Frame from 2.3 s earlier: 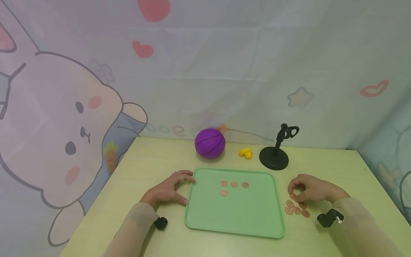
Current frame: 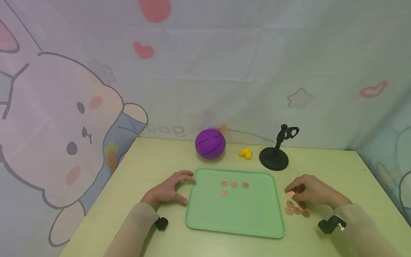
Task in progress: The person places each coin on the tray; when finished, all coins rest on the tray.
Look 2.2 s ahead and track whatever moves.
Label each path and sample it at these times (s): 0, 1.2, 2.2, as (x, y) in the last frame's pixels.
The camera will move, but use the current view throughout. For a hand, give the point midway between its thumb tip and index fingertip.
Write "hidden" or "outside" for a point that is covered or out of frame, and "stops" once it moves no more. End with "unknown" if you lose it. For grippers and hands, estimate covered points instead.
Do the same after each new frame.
copper coin: (291, 194) (291, 192) (278, 185)
right hand: (282, 191) (282, 191) (270, 183)

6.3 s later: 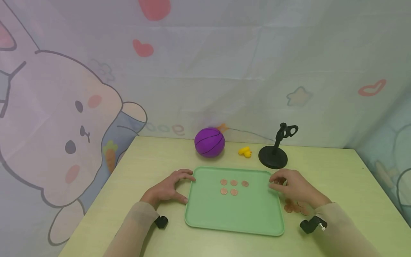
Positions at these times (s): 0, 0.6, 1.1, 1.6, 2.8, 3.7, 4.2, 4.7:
right hand: (265, 181) (280, 192) (280, 195) (280, 195) (281, 196) (282, 196) (281, 195) (279, 193)

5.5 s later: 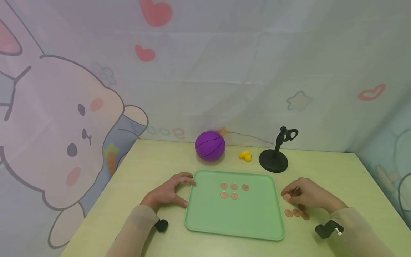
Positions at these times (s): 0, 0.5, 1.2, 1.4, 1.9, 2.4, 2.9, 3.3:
copper coin: (287, 197) (286, 198) (285, 197) (285, 197) (284, 198) (285, 198) (280, 191) (265, 191)
right hand: (277, 194) (278, 195) (277, 194) (276, 194) (275, 195) (276, 195) (271, 188) (258, 188)

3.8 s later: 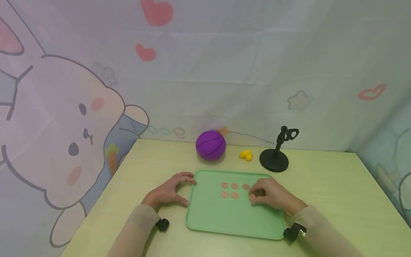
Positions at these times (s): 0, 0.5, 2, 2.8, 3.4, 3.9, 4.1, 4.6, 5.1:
right hand: (246, 194) (248, 195) (243, 192) (276, 184) (292, 202) (294, 203) (295, 203) stops

